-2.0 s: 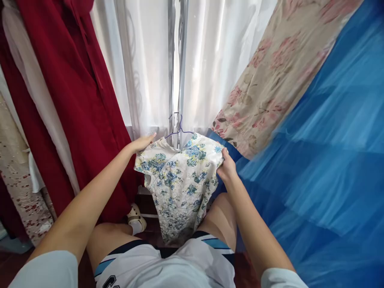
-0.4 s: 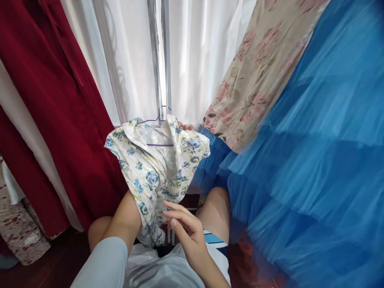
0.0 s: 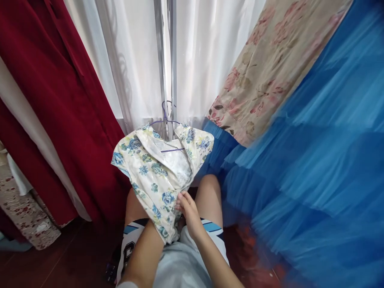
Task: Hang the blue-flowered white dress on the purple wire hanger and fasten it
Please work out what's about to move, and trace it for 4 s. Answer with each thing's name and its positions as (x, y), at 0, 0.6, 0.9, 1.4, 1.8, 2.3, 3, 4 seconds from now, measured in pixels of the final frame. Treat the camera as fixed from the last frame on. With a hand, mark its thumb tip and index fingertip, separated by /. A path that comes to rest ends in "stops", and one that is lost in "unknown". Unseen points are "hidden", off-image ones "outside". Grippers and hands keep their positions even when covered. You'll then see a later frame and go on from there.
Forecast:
blue-flowered white dress: (161, 174) (161, 173) (164, 174) (165, 176) (167, 173) (168, 170) (170, 172) (180, 176)
right hand: (179, 193)/(178, 196) (176, 200)/(182, 209) (175, 200)/(179, 208) (175, 202)/(179, 213) (171, 205)/(174, 214) (168, 145)/(168, 152) (173, 137)/(173, 143) (183, 196)/(184, 194)

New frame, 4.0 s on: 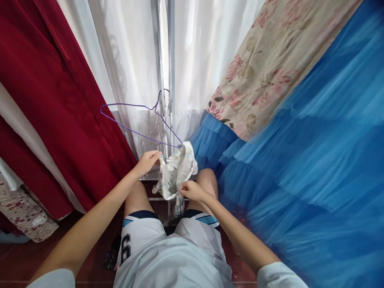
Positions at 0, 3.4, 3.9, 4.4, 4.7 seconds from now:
blue-flowered white dress: (177, 172) (102, 215) (150, 180) (161, 164) (168, 165)
purple wire hanger: (146, 126) hidden hidden (166, 113) (168, 113)
right hand: (180, 193)/(181, 191) (182, 168)/(172, 142) (193, 159)/(195, 136) (196, 138)/(198, 119) (199, 138)/(200, 116)

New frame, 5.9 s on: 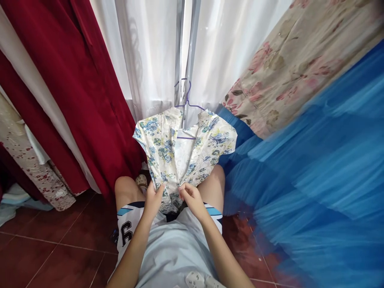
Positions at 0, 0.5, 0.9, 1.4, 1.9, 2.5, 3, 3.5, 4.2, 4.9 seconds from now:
blue-flowered white dress: (180, 158) (190, 156) (182, 152) (187, 159) (187, 149) (208, 158) (183, 189) (199, 178) (174, 161) (189, 161)
left hand: (162, 185)/(159, 180) (184, 192)/(185, 194) (186, 194)/(190, 189) (186, 122)/(189, 117) (143, 106)/(148, 111) (178, 153)/(178, 159) (199, 158)/(199, 163) (183, 187)/(187, 182) (138, 133)/(144, 133) (171, 115)/(171, 115)
right hand: (180, 188)/(182, 195) (185, 186)/(186, 194) (192, 122)/(191, 129) (195, 117)/(192, 125) (199, 147)/(201, 154) (216, 174)/(217, 180) (186, 181)/(181, 177) (220, 155)/(212, 159) (198, 129)/(199, 133) (226, 134)/(227, 120)

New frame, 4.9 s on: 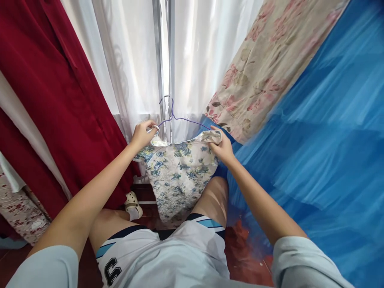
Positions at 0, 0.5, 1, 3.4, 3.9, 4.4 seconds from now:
blue-flowered white dress: (178, 172) (179, 168) (175, 170) (159, 168) (168, 165) (167, 166)
left hand: (157, 130)/(158, 129) (147, 129)/(145, 133) (138, 138)/(140, 136) (145, 193)/(150, 186) (167, 203)/(168, 205) (179, 201)/(181, 203)

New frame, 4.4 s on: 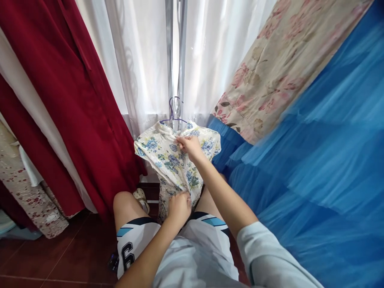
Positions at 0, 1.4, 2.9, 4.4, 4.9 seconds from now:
blue-flowered white dress: (176, 166) (175, 166) (178, 207) (172, 158) (176, 167)
left hand: (188, 201)/(190, 203) (171, 129)/(170, 130) (192, 176)/(192, 174) (137, 124)/(138, 125) (147, 128)/(145, 131)
right hand: (177, 137)/(177, 144) (171, 130)/(170, 139) (187, 191)/(187, 192) (192, 130)/(192, 133) unknown

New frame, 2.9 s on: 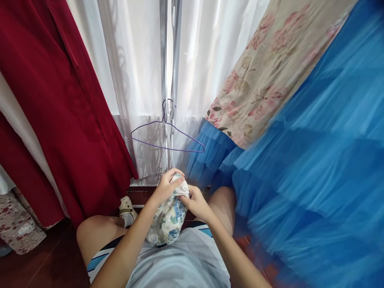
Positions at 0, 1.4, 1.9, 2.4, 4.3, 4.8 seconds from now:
blue-flowered white dress: (169, 214) (164, 162) (168, 170) (169, 164) (168, 163) (167, 178)
purple wire hanger: (166, 134) (166, 134) (166, 134) (166, 134) (183, 116) (172, 130)
left hand: (185, 181)/(184, 178) (128, 125)/(129, 126) (139, 130)/(137, 132) (141, 130)/(137, 133) unknown
right hand: (179, 196)/(179, 197) (185, 133)/(185, 136) unknown

